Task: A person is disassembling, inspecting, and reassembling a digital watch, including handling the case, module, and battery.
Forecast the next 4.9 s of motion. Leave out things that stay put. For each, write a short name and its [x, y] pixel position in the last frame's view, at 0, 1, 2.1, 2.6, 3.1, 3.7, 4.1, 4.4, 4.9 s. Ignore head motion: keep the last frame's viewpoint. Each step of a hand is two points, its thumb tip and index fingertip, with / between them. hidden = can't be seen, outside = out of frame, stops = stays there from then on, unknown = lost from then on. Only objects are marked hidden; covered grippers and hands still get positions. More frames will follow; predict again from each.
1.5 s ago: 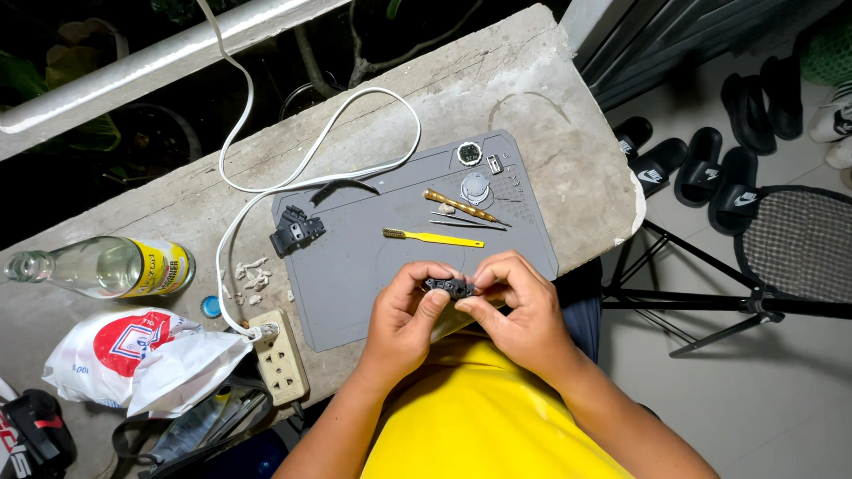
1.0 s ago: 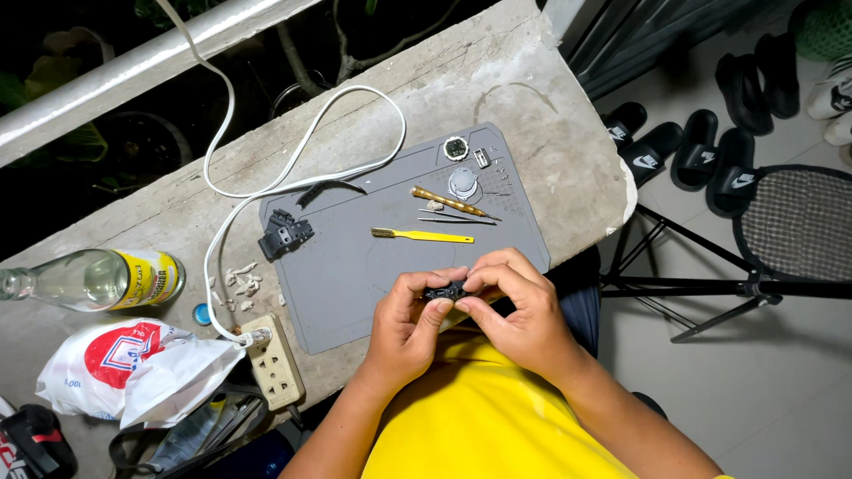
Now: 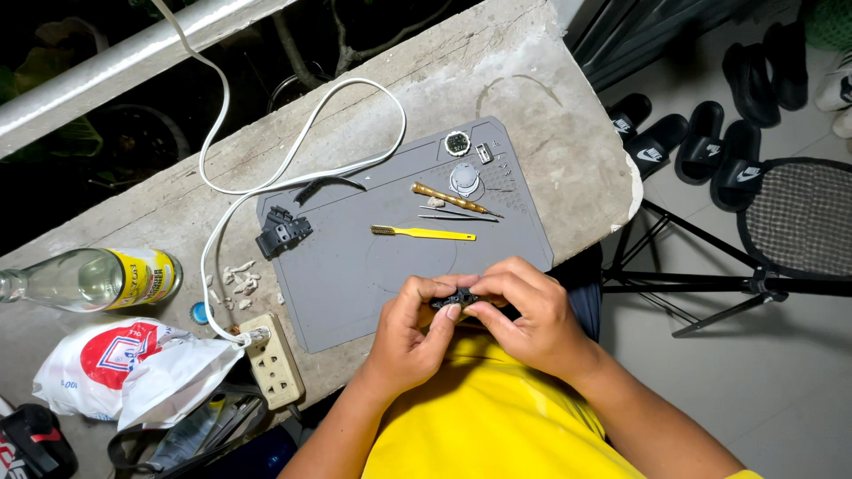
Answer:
black watch case: [455, 299] [458, 300] [466, 266] [470, 256] [472, 260] [480, 241] [481, 219] [474, 200] [461, 203]
left hand: [456, 310]/[451, 297] [453, 303]/[467, 292] [461, 270]/[458, 260] [458, 260]/[456, 250] [469, 260]/[472, 253] [464, 248]/[462, 222] [457, 223]/[460, 206] [451, 193]/[450, 177] [438, 191]/[447, 183]
right hand: [468, 300]/[468, 290] [466, 306]/[471, 294] [476, 273]/[479, 258] [486, 264]/[484, 246] [488, 261]/[487, 254] [498, 238]/[493, 221] [504, 227]/[509, 217] [484, 217]/[499, 190] [467, 222]/[472, 204]

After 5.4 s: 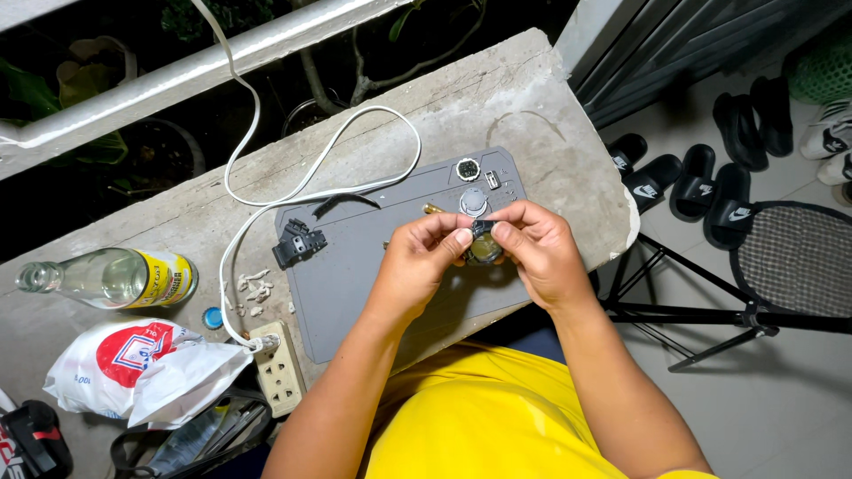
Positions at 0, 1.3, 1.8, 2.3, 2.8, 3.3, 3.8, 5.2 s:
black watch case: [485, 242] [471, 247] [444, 248] [408, 264] [440, 406] [408, 294] [381, 283] [435, 303]
white-rimmed watch module: [467, 169] [467, 169] [467, 169] [467, 169] [467, 169] [468, 170] [462, 181] [464, 287]
left hand: [469, 230]/[470, 222] [473, 274]/[447, 224] [451, 271]/[446, 232] [372, 244]/[440, 250] [374, 438]/[502, 379] [413, 311]/[407, 259] [383, 302]/[391, 255] [441, 286]/[482, 261]
right hand: [494, 224]/[489, 219] [491, 237]/[493, 232] [499, 233]/[493, 232] [504, 210]/[502, 200] [495, 206]/[493, 189] [467, 184]/[466, 150] [465, 191]/[463, 152] [460, 306]/[487, 245]

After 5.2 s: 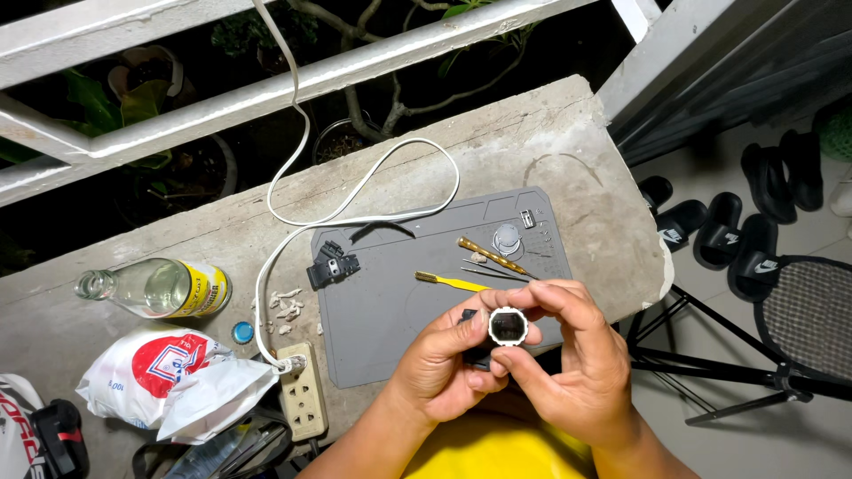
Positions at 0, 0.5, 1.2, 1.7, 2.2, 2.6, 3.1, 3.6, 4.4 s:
black watch case: [475, 339] [489, 361] [477, 330] [468, 323] [475, 309] [504, 306] [543, 326] [527, 357] [517, 325]
white-rimmed watch module: [507, 326] [532, 380] [534, 328] [540, 331] [561, 326] [577, 322] [624, 332] [623, 367] [603, 405]
left hand: [485, 324]/[523, 300] [505, 371]/[536, 347] [477, 302]/[502, 305] [448, 302]/[498, 288] [453, 284]/[490, 277] [481, 285]/[529, 267] [564, 373]/[558, 319] [506, 397]/[537, 314] [500, 341]/[520, 287]
right hand: [502, 346]/[537, 289] [534, 411]/[540, 351] [522, 347]/[560, 324] [526, 355]/[562, 322] unknown

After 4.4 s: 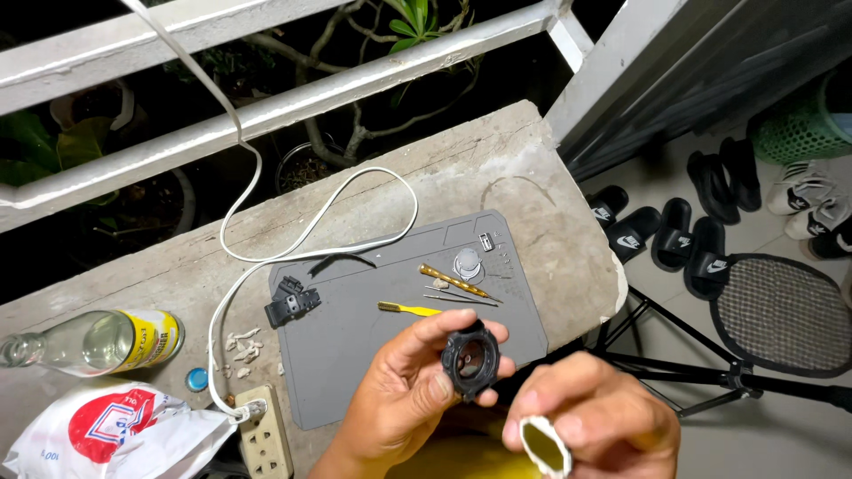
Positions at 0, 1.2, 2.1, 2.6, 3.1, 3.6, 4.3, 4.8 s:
black watch case: [470, 359] [483, 337] [488, 345] [489, 350] [488, 352] [474, 340] [476, 343] [469, 339]
white-rimmed watch module: [545, 446] [490, 337] [495, 347] [495, 353] [492, 355] [477, 340] [479, 343] [469, 337]
left hand: [452, 378]/[472, 319] [462, 332]/[487, 302] [468, 339]/[494, 310] [470, 347]/[494, 316] [472, 351]/[492, 318] [465, 348]/[473, 308] [467, 352]/[473, 311] [458, 348]/[465, 306]
right hand: [564, 476]/[561, 428] [488, 357]/[487, 321] [493, 367]/[495, 332] [493, 371]/[496, 340] [493, 370]/[491, 340] [491, 355]/[481, 328] [494, 351]/[487, 351] [503, 349]/[492, 327]

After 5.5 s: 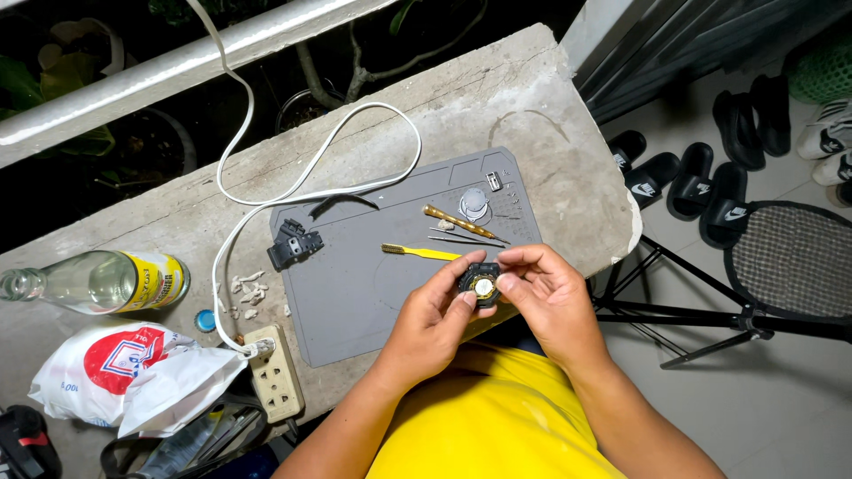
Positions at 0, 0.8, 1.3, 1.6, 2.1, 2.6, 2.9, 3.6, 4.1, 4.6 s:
black watch case: [481, 283] [478, 281] [478, 275] [476, 273] [475, 272] [480, 271] [488, 268] [471, 269] [449, 271] [440, 264]
white-rimmed watch module: [483, 286] [480, 283] [478, 277] [477, 275] [476, 272] [480, 271] [489, 270] [473, 272] [449, 272] [440, 264]
left hand: [470, 295]/[480, 251] [471, 280]/[478, 250] [468, 278]/[472, 244] [473, 282]/[470, 242] [464, 270]/[471, 241] [465, 267]/[479, 240] [477, 272]/[483, 238] [464, 271]/[468, 239] [454, 273]/[452, 242] [390, 244]/[443, 235]
right hand: [500, 277]/[501, 256] [502, 269]/[495, 256] [504, 265]/[493, 252] [491, 271]/[488, 249] [492, 270]/[488, 247] [499, 266]/[491, 245] [509, 263]/[502, 244] [489, 268]/[484, 245] [502, 223]/[492, 216] [476, 206]/[466, 186]

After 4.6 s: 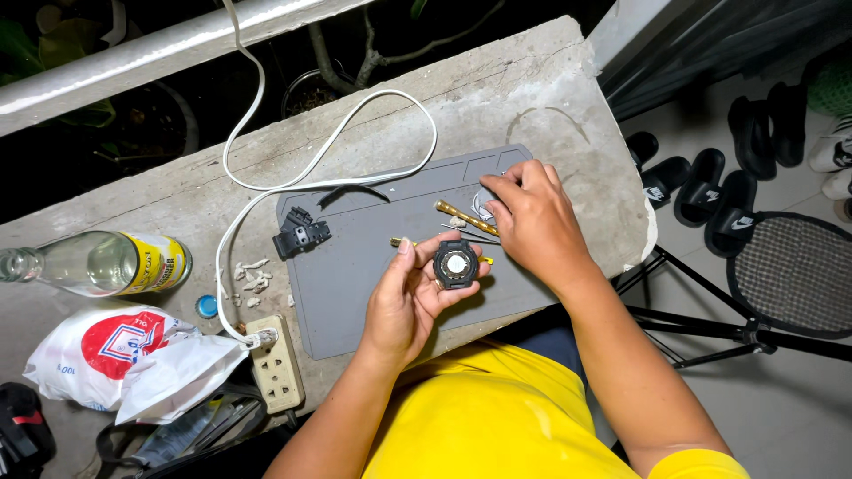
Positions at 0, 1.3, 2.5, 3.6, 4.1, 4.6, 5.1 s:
black watch case: [455, 263] [477, 260] [491, 256] [492, 257] [496, 261] stops
white-rimmed watch module: [455, 263] [478, 260] [490, 257] hidden hidden hidden hidden
thin gray cover disc: [485, 200] [501, 253] [497, 253] [498, 257] stops
left hand: [406, 240]/[459, 233] [460, 271]/[475, 225] [473, 271]/[482, 227] [474, 268]/[485, 229] [476, 268]/[489, 230] [490, 272]/[491, 232] [489, 275]/[492, 236]
right hand: [494, 205]/[485, 183] [518, 253]/[513, 237] [517, 258]/[513, 241] [518, 270]/[508, 261] [520, 263]/[507, 247] [514, 270]/[505, 250] [516, 274]/[508, 257]

